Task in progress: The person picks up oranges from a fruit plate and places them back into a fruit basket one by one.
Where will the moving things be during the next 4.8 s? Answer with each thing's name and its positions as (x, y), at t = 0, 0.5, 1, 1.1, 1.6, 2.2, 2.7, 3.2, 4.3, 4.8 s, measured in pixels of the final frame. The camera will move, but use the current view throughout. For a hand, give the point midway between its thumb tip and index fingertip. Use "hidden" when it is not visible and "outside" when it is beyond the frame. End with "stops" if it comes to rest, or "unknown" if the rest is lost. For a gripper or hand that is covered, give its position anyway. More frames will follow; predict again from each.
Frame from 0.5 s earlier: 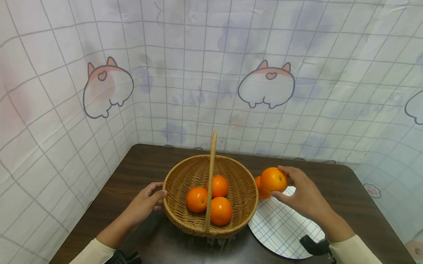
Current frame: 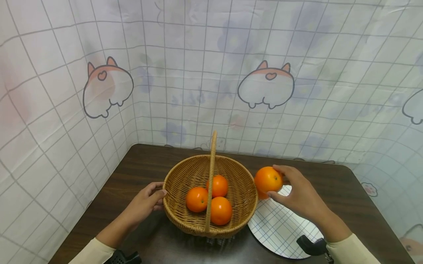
orange: (268, 180) (261, 180) (255, 180) (254, 180) (250, 183) (232, 198) stops
right hand: (268, 179) (260, 179) (255, 179) (254, 179) (250, 180) (249, 181) (253, 182) (258, 183) stops

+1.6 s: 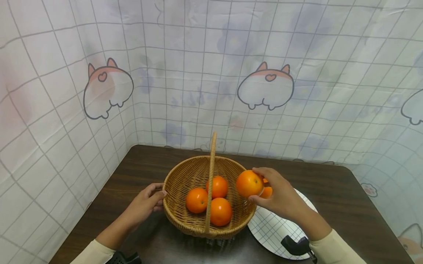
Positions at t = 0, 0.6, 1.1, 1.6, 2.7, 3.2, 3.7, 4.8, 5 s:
orange: (250, 184) (232, 198) stops
right hand: (249, 181) (248, 182) (253, 183) (257, 184) (262, 184) (260, 184) (260, 183) (264, 185) (267, 182)

